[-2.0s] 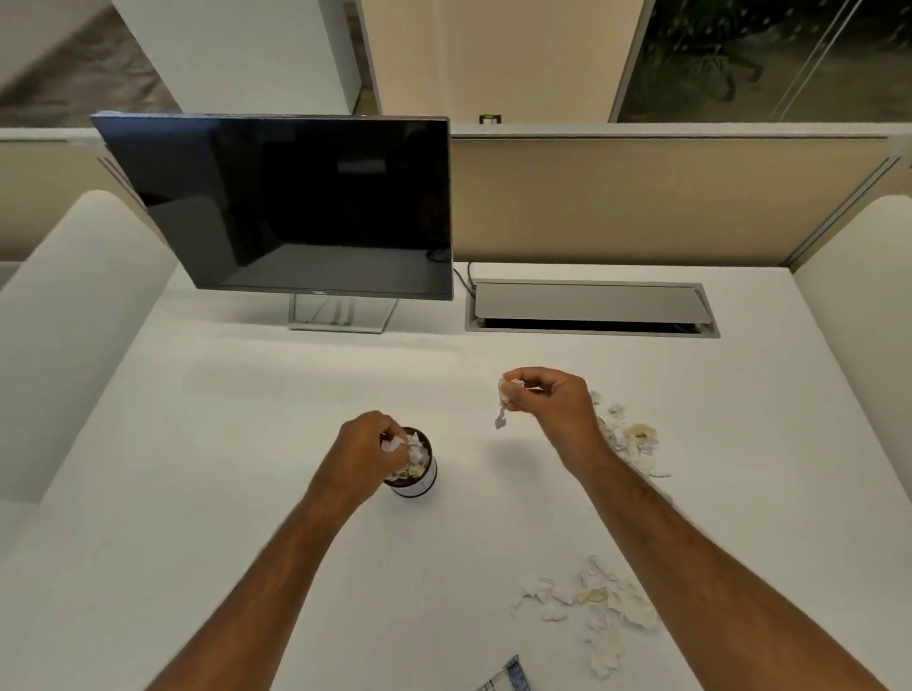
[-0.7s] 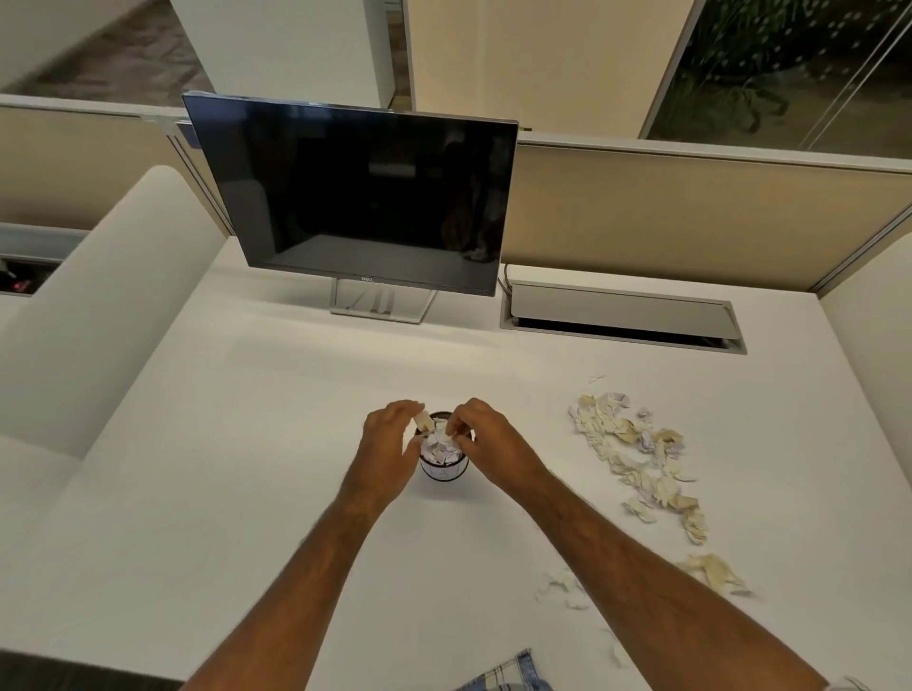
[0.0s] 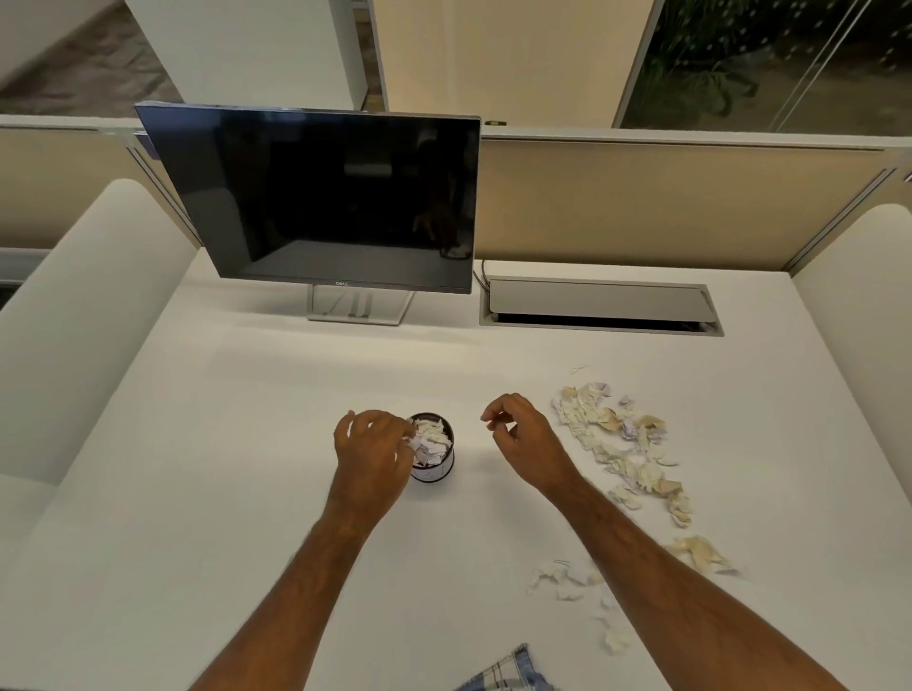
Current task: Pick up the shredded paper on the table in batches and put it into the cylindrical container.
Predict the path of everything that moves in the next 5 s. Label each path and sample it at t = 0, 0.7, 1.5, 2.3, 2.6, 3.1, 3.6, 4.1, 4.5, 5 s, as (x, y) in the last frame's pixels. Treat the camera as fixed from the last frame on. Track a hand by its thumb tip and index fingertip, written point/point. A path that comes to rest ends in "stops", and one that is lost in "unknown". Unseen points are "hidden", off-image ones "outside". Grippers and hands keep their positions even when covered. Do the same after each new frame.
bunch of white paper shreds: (569, 406) (569, 406) (577, 410) (525, 394) (462, 403) (429, 437) (427, 447) hidden hidden hidden
bunch of white paper shreds: (590, 399) (590, 399) (593, 407) (587, 392) (545, 399) (452, 432) (434, 443) hidden hidden hidden
left hand: (399, 443)/(409, 440) (541, 426)/(542, 402) (579, 417)/(574, 401) (521, 401)/(523, 394) (457, 411)/(460, 402) (417, 443)/(417, 434) (423, 432)/(420, 440) (405, 440)/(407, 452) (419, 476)/(419, 458) (418, 498)/(420, 459)
right hand: (506, 427)/(488, 422) (600, 436)/(589, 426) (591, 410)/(584, 396) (594, 400)/(592, 395) (554, 408)/(550, 402) (458, 436)/(448, 433) (446, 433)/(442, 434) (434, 439)/(434, 434) (435, 465)/(435, 440) (424, 453)/(430, 453)

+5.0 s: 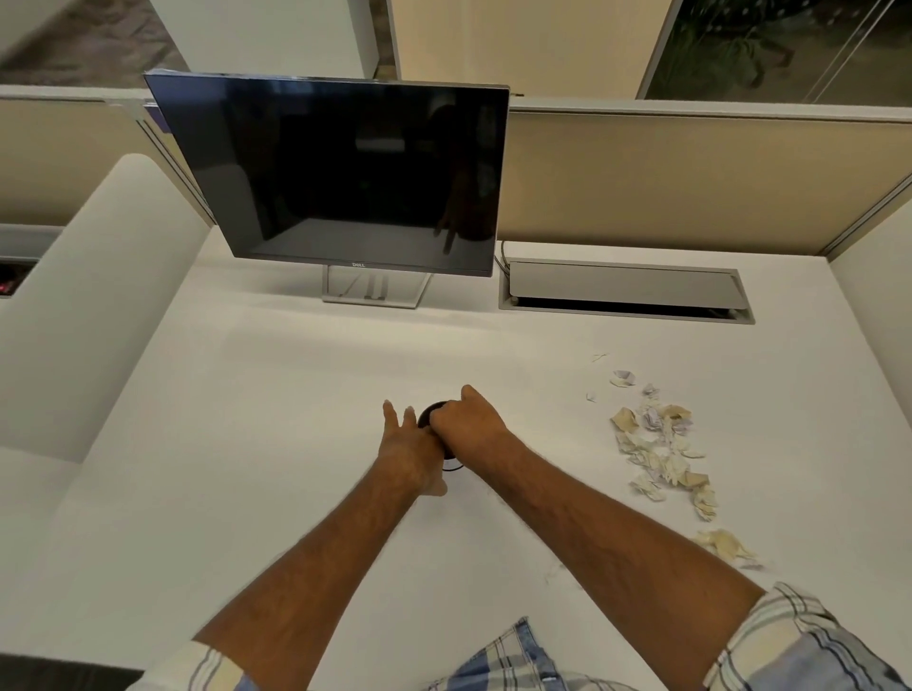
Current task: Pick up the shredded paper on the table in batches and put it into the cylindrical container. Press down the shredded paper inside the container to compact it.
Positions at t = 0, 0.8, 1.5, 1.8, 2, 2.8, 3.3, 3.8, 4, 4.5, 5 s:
small white paper scraps: (571, 565) (571, 565) (571, 565) (571, 565) (571, 565) (571, 565) (584, 566) (583, 568) (574, 566) (548, 520) (447, 427)
white and tan paper shreds: (631, 562) (631, 562) (631, 562) (631, 562) (631, 562) (631, 562) (634, 566) (626, 566) (626, 562) (631, 536) (572, 497)
left hand: (438, 485)/(439, 446) (440, 478)/(433, 460) (449, 457)/(438, 452) (453, 455)/(428, 444) (484, 452)/(472, 447) (595, 595)/(582, 540) (595, 589)/(590, 554) (581, 571)/(581, 572) (571, 572)/(575, 571) (551, 527)/(552, 527) (444, 431)/(447, 428)
right hand: (444, 440)/(451, 442) (439, 443)/(445, 445) (454, 444)/(449, 432) (492, 432)/(483, 422) (542, 448)/(535, 440) (652, 586)/(643, 551) (645, 590)/(630, 543) (639, 586)/(620, 570) (636, 572)/(626, 570) (643, 548)/(632, 542) (578, 505)/(567, 499)

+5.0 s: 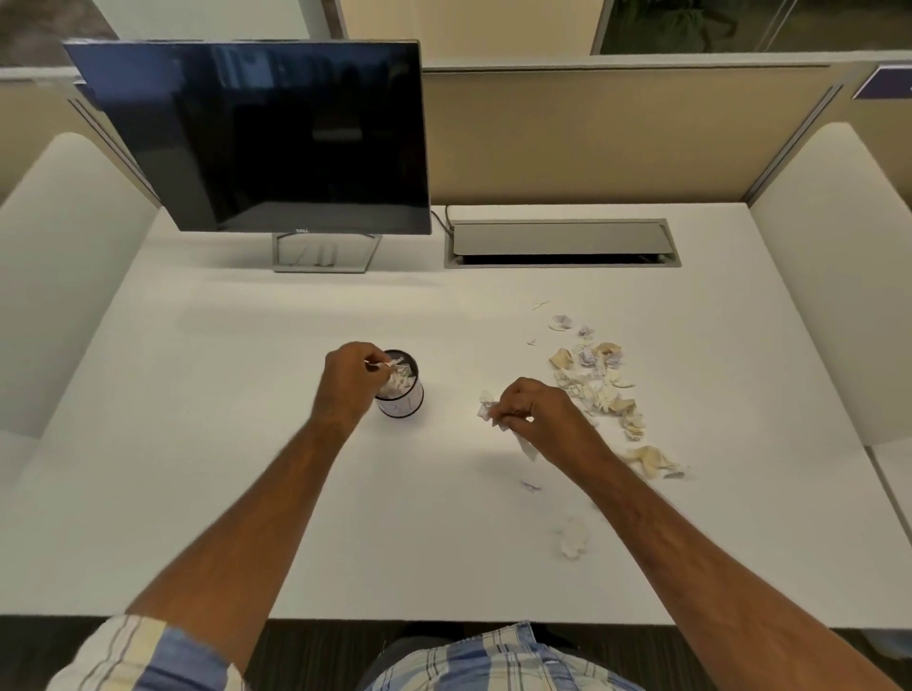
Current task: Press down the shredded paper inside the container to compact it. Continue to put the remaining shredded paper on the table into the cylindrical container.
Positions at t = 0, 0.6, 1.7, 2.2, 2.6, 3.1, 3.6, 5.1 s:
white and tan paper shreds: (499, 416) (427, 369) (381, 375) (388, 376) hidden hidden hidden hidden
white torn paper pieces: (571, 539) (571, 539) (571, 539) (571, 539) (571, 539) (571, 539) (571, 539) (522, 470)
pale crumpled paper shreds: hidden hidden hidden hidden hidden (609, 490) (609, 490) (603, 456)
left hand: (385, 371)/(387, 369) (367, 366)/(376, 358) (353, 376)/(361, 368) (358, 375)/(364, 369) (411, 381)/(406, 376) (400, 376)/(397, 377) (499, 422)/(491, 413) (508, 473)/(515, 470)
right hand: (504, 422)/(494, 418) (424, 366)/(417, 357) (392, 382)/(377, 380) (419, 348)/(400, 349) (501, 385)/(483, 383) (585, 425)/(571, 422) (632, 464)/(624, 451) (595, 464)/(596, 452)

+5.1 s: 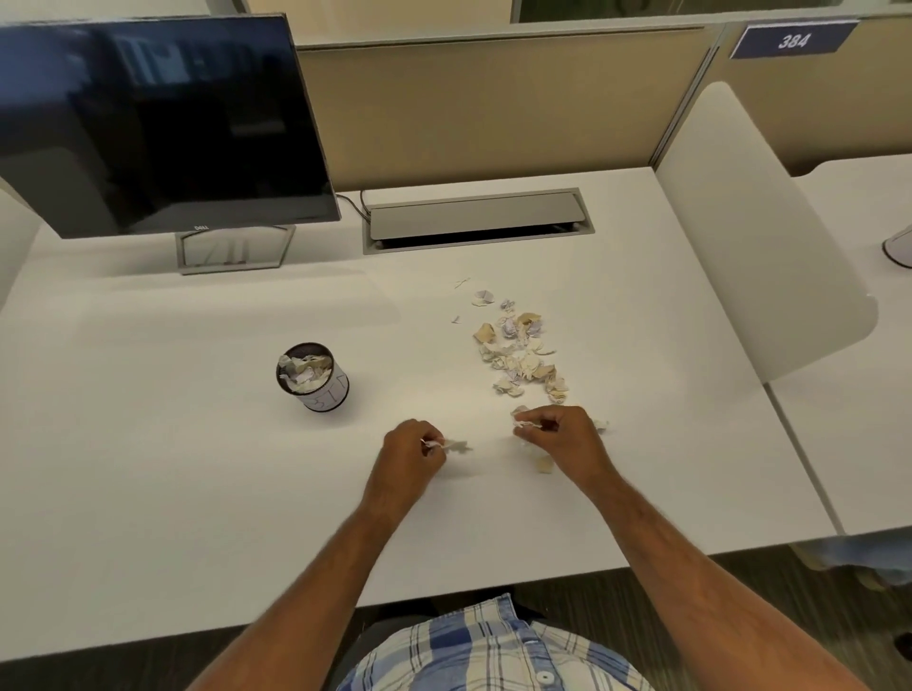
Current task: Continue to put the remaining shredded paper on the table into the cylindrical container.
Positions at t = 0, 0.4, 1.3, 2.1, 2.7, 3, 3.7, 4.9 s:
white torn paper pieces: (449, 446) (333, 373) (288, 365) (308, 373) hidden hidden hidden hidden
pale crumpled paper shreds: (524, 422) (462, 399) (297, 353) (314, 369) hidden hidden hidden hidden
left hand: (433, 451)/(440, 447) (314, 383)/(321, 372) (266, 372)/(271, 356) (334, 401)/(319, 376) (334, 372)/(317, 366) (428, 412)/(421, 400) (554, 471)/(546, 414) (531, 459)/(541, 460)
right hand: (515, 431)/(516, 419) (453, 407)/(453, 395) (292, 362)/(291, 339) (352, 366)/(340, 361) (448, 387)/(439, 381) (525, 400)/(515, 392) (573, 438)/(577, 401) (600, 421)/(602, 416)

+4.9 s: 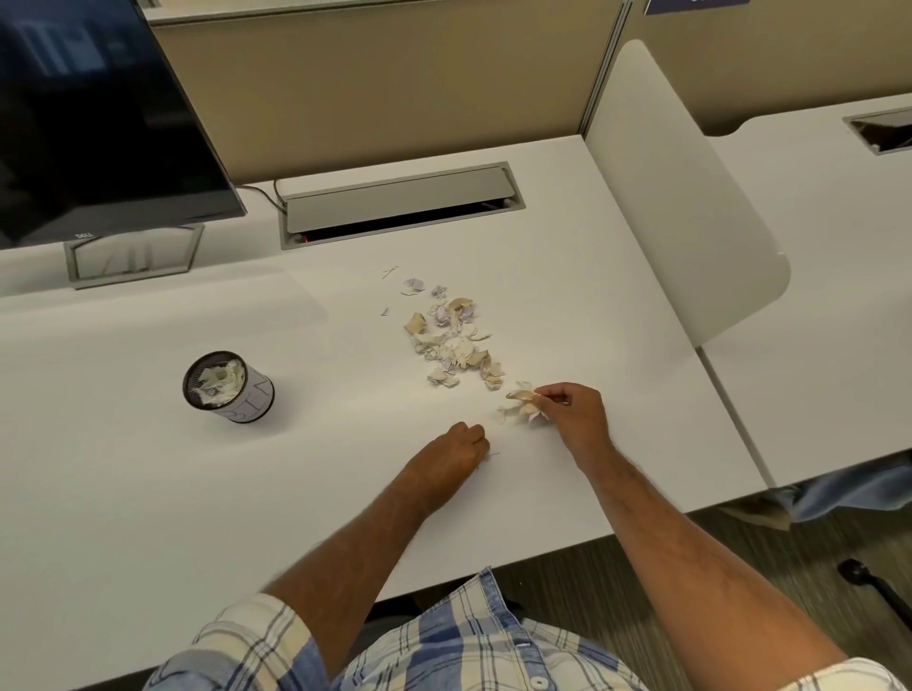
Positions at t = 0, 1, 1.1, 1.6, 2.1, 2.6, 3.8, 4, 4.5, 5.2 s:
tan paper scrap: (486, 452) (231, 385) (210, 379) (207, 382) hidden hidden hidden hidden hidden hidden
yellowish paper shreds: (523, 403) (361, 365) (334, 362) (242, 358) (201, 375) (216, 378) stops
whitish paper shreds: (446, 362) (446, 362) (446, 362) (446, 362) (446, 362) (446, 362) (446, 362) (446, 362) (449, 366) (422, 367)
left hand: (468, 450)/(479, 450) (219, 385)/(227, 376) (194, 375)/(204, 368) (167, 370)/(181, 360) (149, 393)/(157, 379) (237, 403)/(238, 389) (352, 379)/(353, 360) (397, 382)/(394, 353) (439, 385)/(456, 353) (418, 372)/(415, 373)
right hand: (535, 404)/(538, 398) (366, 364)/(368, 357) (339, 359)/(340, 353) (251, 356)/(249, 349) (216, 358)/(207, 359) (269, 362)/(254, 364) (463, 366)/(453, 357) (483, 370)/(481, 350) (481, 377)/(471, 356) (495, 375)/(482, 368)

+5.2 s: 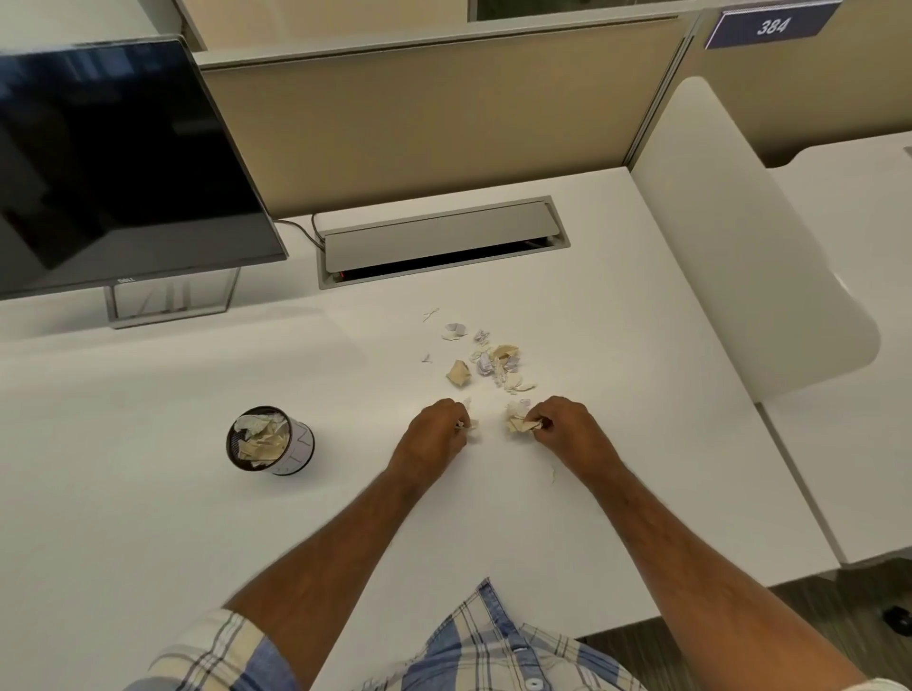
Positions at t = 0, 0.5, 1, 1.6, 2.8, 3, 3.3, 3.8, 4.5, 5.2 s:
whitish paper shreds: (467, 423) (398, 418) (263, 417) (259, 435) hidden hidden hidden hidden hidden hidden
tan and cream paper shreds: (522, 419) (509, 418) (462, 430) (365, 430) (257, 445) (266, 445) (268, 442) hidden hidden (270, 435)
left hand: (464, 429)/(461, 431) (399, 422)/(399, 421) (273, 415)/(265, 417) (247, 449)/(247, 449) (294, 490)/(279, 442) (298, 488)/(282, 440) (295, 484)/(282, 439) (259, 485)/(248, 459) (267, 467)/(270, 440) (428, 445)/(414, 411)
right hand: (544, 434)/(530, 425) (525, 434)/(518, 419) (484, 445)/(466, 432) (394, 437)/(372, 430) (268, 444)/(274, 447) (271, 433)/(271, 433) (282, 434)/(270, 437) (258, 454)/(269, 441) (360, 423)/(324, 410) (535, 432)/(526, 408)

